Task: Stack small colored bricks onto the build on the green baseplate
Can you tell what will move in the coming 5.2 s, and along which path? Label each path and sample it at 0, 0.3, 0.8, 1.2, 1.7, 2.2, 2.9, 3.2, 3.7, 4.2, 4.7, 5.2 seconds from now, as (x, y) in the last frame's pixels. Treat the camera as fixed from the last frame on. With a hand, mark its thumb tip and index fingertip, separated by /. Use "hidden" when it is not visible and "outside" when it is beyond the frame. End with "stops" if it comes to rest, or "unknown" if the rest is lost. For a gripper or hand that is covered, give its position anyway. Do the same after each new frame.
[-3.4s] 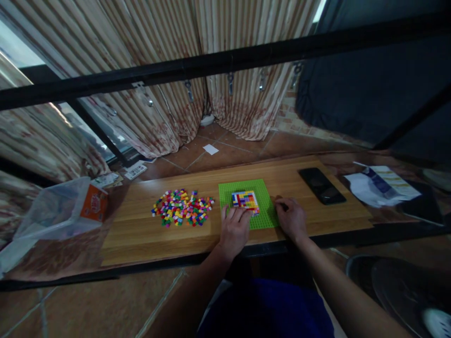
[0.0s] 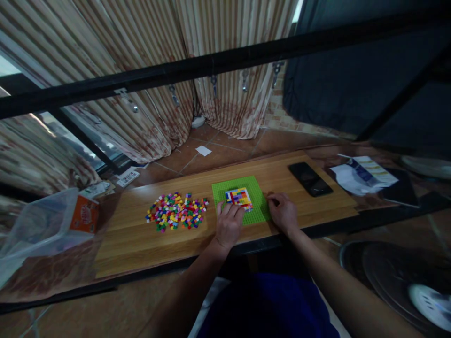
left hand: (244, 212)/(247, 212) (215, 213)/(216, 207) (204, 211)/(209, 209) (222, 212)/(225, 211) (239, 210)/(242, 210) (240, 210)/(243, 209) (241, 211)/(244, 211) (241, 212)/(245, 211) (238, 214)/(243, 210) (207, 204)/(209, 203) (223, 211)/(227, 209) (234, 212)/(239, 209)

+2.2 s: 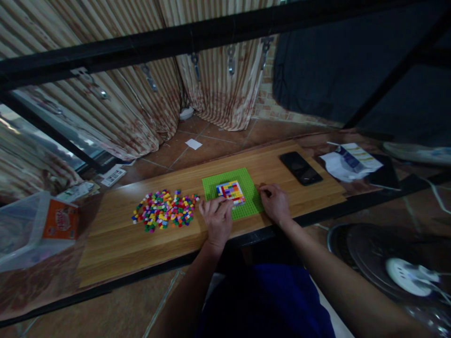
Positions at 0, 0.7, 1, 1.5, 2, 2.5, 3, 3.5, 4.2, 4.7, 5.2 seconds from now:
left hand: (231, 205)/(234, 204) (232, 205)/(235, 206) (232, 207)/(237, 206) (230, 209)/(234, 204) (197, 201)/(200, 200) (213, 207)/(218, 205) (225, 207)/(230, 203) (229, 205)/(232, 196) (229, 208)/(234, 204) (230, 209)/(236, 205) (190, 223)/(193, 214)

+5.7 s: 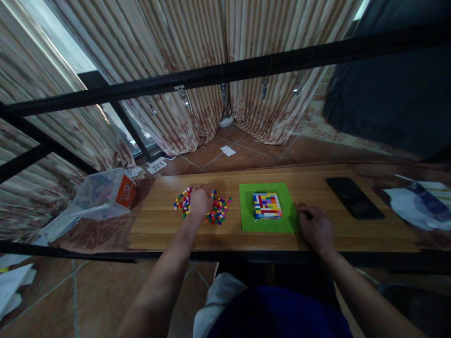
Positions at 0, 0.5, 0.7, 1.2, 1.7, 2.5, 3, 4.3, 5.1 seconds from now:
small purple brick: hidden hidden hidden (227, 202) (231, 210) (240, 213) (247, 214) (261, 211) hidden
left hand: (208, 193)/(211, 190) (214, 194)/(216, 192) (215, 192)/(216, 188) (230, 205)/(231, 204) (231, 212)/(236, 211) (228, 210)/(228, 206) (248, 216)/(251, 214) (261, 214)/(264, 210) (258, 219)/(266, 213)

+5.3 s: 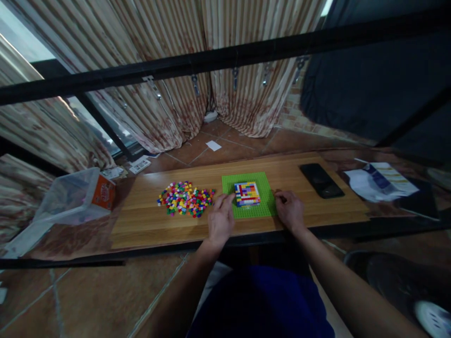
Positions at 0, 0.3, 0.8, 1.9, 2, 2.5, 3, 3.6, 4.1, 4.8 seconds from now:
green baseplate with brick build: (248, 195) (248, 195) (248, 195) (248, 195) (248, 195) (248, 197) (250, 197) (257, 201) (248, 203) (248, 203)
left hand: (228, 207)/(234, 197) (208, 210)/(213, 204) (215, 207)/(218, 207) (238, 205)/(240, 209) (238, 206)/(240, 210) (234, 211)/(238, 202) (243, 218)/(237, 195) (231, 204)/(230, 189) (207, 238)/(209, 224) (177, 199)/(184, 196)
right hand: (279, 198)/(274, 198) (279, 198)/(275, 198) (278, 197)/(274, 198) (279, 197)/(273, 197) (279, 197)/(274, 197) (278, 198)/(273, 197) (280, 210)/(272, 205) (249, 228)/(242, 228) (250, 198)/(254, 188) (242, 201)/(247, 190)

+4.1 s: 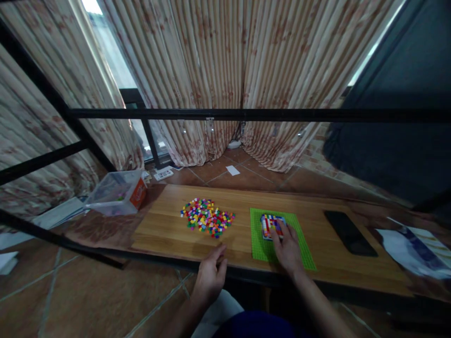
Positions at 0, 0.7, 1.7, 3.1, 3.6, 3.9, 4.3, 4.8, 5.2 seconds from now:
left hand: (225, 260)/(228, 246) (201, 213)/(207, 212) (244, 213)/(249, 212) (253, 211)/(255, 212) (255, 216)/(255, 213) (228, 228)/(230, 220) (185, 227)/(191, 222) (196, 223)/(200, 222) (187, 225)/(191, 219)
right hand: (273, 230)/(276, 220) (264, 231)/(269, 221) (294, 232)/(292, 230) (293, 235)/(288, 233) (293, 237)/(289, 236) stops

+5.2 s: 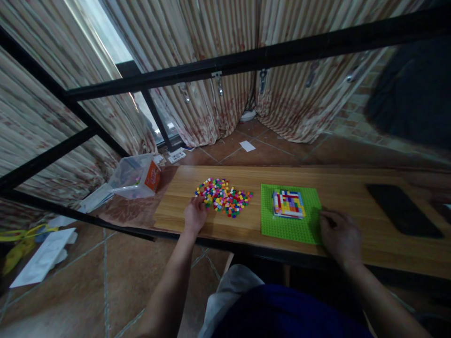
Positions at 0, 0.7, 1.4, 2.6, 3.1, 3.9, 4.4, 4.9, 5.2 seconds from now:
small yellow brick: hidden hidden hidden hidden hidden (248, 244) (244, 237) (232, 228) hidden
tiny white brick: hidden hidden hidden hidden hidden hidden (246, 230) (245, 206) hidden
left hand: (201, 205)/(205, 199) (209, 200)/(210, 198) (207, 201)/(211, 199) (210, 198)/(211, 195) (217, 197)/(214, 190) (251, 254)/(245, 246) (244, 246)/(242, 236) (233, 230)/(230, 223) (246, 228)/(245, 221)
right hand: (322, 217)/(319, 215) (322, 216)/(318, 215) (322, 216)/(317, 214) (323, 215)/(317, 213) (326, 214)/(320, 212) (249, 245)/(248, 254) (247, 225)/(245, 235) (244, 210)/(241, 205) (247, 224)/(241, 224)

